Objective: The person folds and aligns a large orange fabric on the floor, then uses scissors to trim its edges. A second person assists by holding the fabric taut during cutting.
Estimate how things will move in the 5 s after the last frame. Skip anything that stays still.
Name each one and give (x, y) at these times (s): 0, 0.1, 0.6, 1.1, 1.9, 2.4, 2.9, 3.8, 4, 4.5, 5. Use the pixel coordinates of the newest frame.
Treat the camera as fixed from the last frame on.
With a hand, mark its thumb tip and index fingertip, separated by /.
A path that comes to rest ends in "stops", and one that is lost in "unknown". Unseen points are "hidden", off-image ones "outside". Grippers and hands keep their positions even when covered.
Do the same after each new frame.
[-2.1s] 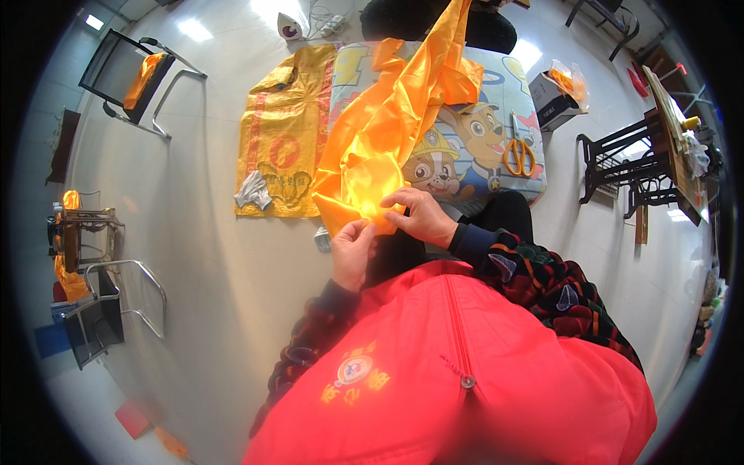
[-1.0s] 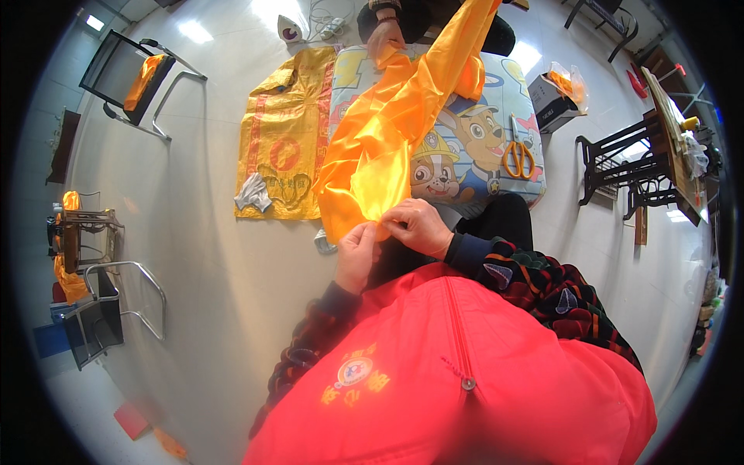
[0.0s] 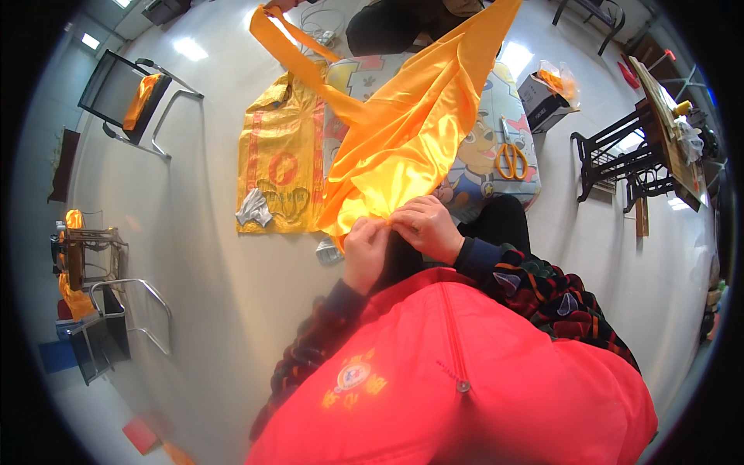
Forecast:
large orange satin fabric: (407, 134) (410, 131) (450, 117) (436, 120) (431, 165) (451, 170) (459, 163) (460, 155) (460, 154) (463, 157) (463, 148)
left hand: (386, 226)/(384, 223) (385, 226)/(383, 223) (384, 243)/(396, 224) (340, 246)/(344, 243) (439, 305)/(445, 303) (495, 273)/(504, 248) (483, 267)/(483, 250) (479, 262)/(471, 263) (478, 258)/(471, 261) stops
right hand: (397, 226)/(395, 219) (399, 225)/(397, 219) (401, 247)/(397, 243) (415, 227)/(414, 204) (453, 284)/(445, 280) (530, 286)/(526, 283) stops

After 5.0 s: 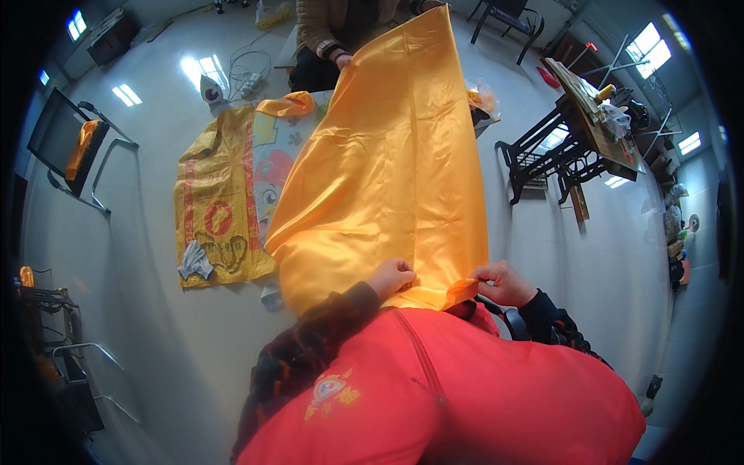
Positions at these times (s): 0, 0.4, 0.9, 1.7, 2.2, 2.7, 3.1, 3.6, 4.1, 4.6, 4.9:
large orange satin fabric: (387, 174) (374, 159) (374, 171) (375, 143) (372, 141) (370, 151) (388, 151) (384, 173) stops
left hand: (416, 275)/(412, 276) (459, 297)/(461, 266) (452, 282)/(444, 273) (429, 264)/(433, 254) (435, 264)/(438, 259) (437, 273)/(441, 263) (441, 267)/(447, 256) (450, 272)/(453, 265) (457, 287)/(462, 279) stops
right hand: (476, 285)/(471, 283) (468, 285)/(465, 281) (456, 279)/(452, 275) (443, 263)/(439, 257) (451, 259)/(444, 251) (450, 259)/(441, 252) (460, 240)/(448, 215) (449, 126)/(452, 133) (442, 94)/(450, 101) (445, 95)/(449, 100) (449, 94)/(449, 103)

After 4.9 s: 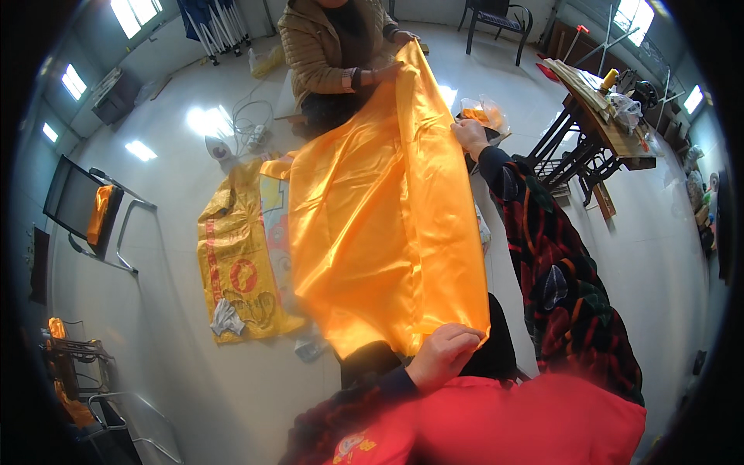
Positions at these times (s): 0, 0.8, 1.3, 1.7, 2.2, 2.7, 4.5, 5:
large orange satin fabric: (389, 227) (389, 226) (390, 228) (387, 226) (386, 241) (379, 251) (380, 247) (380, 245)
left hand: (476, 347)/(478, 342) (479, 352)/(481, 349) (479, 354)/(481, 349) (477, 353)/(480, 349) (459, 340)/(461, 335) (442, 327)/(439, 324) (421, 331)/(418, 326) (426, 331)/(423, 330)
right hand: (451, 125)/(453, 134) (448, 139)/(454, 143) (447, 141)/(452, 146) (447, 147)/(454, 159) (463, 228)/(459, 229) (452, 323)/(443, 317) unknown

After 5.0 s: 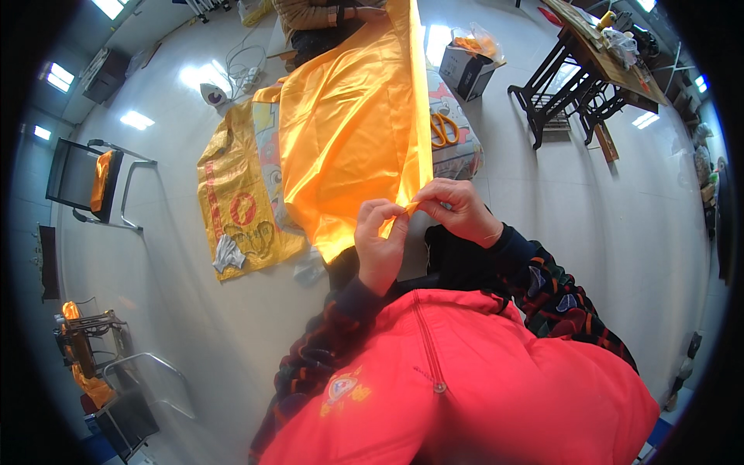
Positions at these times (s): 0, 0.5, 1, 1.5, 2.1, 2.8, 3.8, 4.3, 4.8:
large orange satin fabric: (355, 128) (352, 130) (351, 131) (350, 130) (350, 132) (348, 127) (341, 156) (358, 154) (367, 155)
left hand: (406, 217)/(402, 213) (406, 226)/(404, 223) (405, 234)/(404, 232) (404, 226)/(398, 224) (401, 232)/(400, 233) (417, 240)/(408, 224) (449, 275)/(446, 271) (475, 275)/(466, 271) (487, 274)/(478, 269)
right hand: (422, 205)/(418, 200) (418, 212)/(411, 207) (418, 214)/(410, 210) (418, 210)/(412, 207) (414, 217)/(406, 213) (413, 241)/(408, 229) (455, 227)/(440, 209) (434, 92)/(448, 104) (452, 75)/(457, 84)

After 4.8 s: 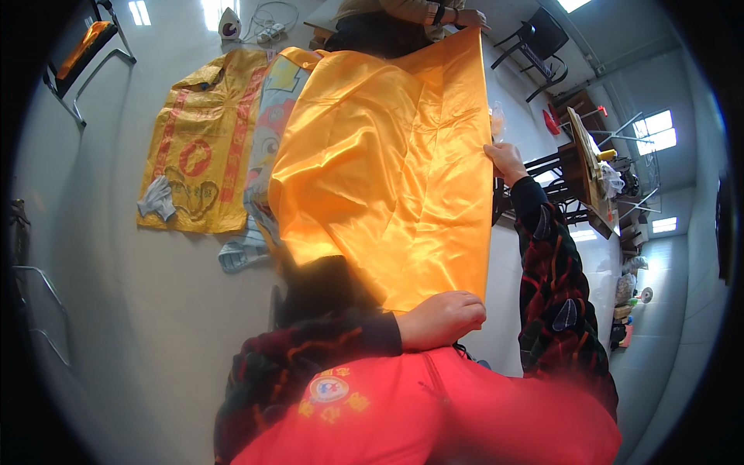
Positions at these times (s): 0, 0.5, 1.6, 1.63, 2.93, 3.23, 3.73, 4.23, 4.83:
large orange satin fabric: (387, 174) (390, 170) (399, 160) (399, 163) (392, 166) (384, 162) (384, 160) (388, 157) (395, 156)
left hand: (479, 327)/(474, 322) (485, 318)/(481, 313) (445, 312)/(446, 307) (442, 312)/(443, 307) (428, 322)/(432, 320) (429, 330)/(430, 325) (426, 327)/(429, 322) (424, 326)/(427, 320) (422, 318)/(426, 312)
right hand: (483, 144)/(482, 153) (500, 157)/(496, 163) (458, 202)/(457, 213) (455, 209)/(453, 221) (435, 115)/(442, 128) (432, 95)/(435, 109) (443, 99)/(444, 106) (446, 100)/(447, 108) (438, 164)/(443, 165)

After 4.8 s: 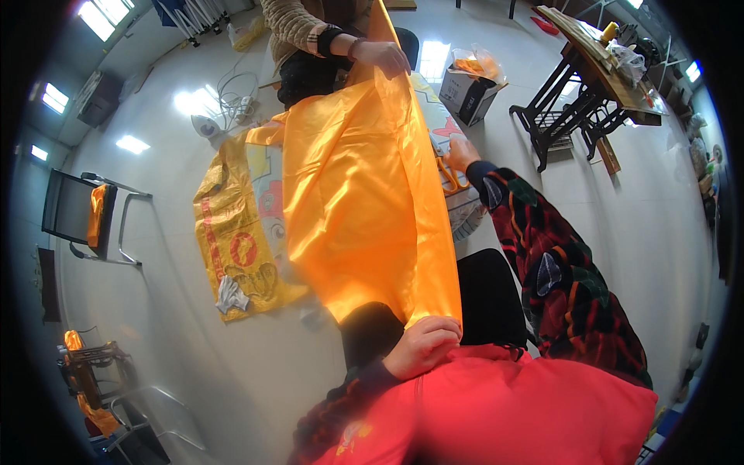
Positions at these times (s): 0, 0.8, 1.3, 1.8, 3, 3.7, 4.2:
large orange satin fabric: (366, 200) (368, 214) (365, 232) stops
orange-handled scissors: (449, 172) (494, 240) (476, 307) (475, 309) (475, 305) (473, 296) (479, 289)
left hand: (456, 346)/(455, 341) (446, 319)/(447, 320) (456, 305)/(455, 301) (459, 304)/(452, 283) (452, 287)/(449, 275) (443, 279)/(445, 276) (448, 281)/(450, 277)
right hand: (444, 152)/(451, 148) (491, 221)/(474, 224) (453, 286)/(461, 259) (457, 280)/(462, 251) (457, 266)/(460, 244) (455, 256)/(458, 236) (456, 250)/(461, 228)

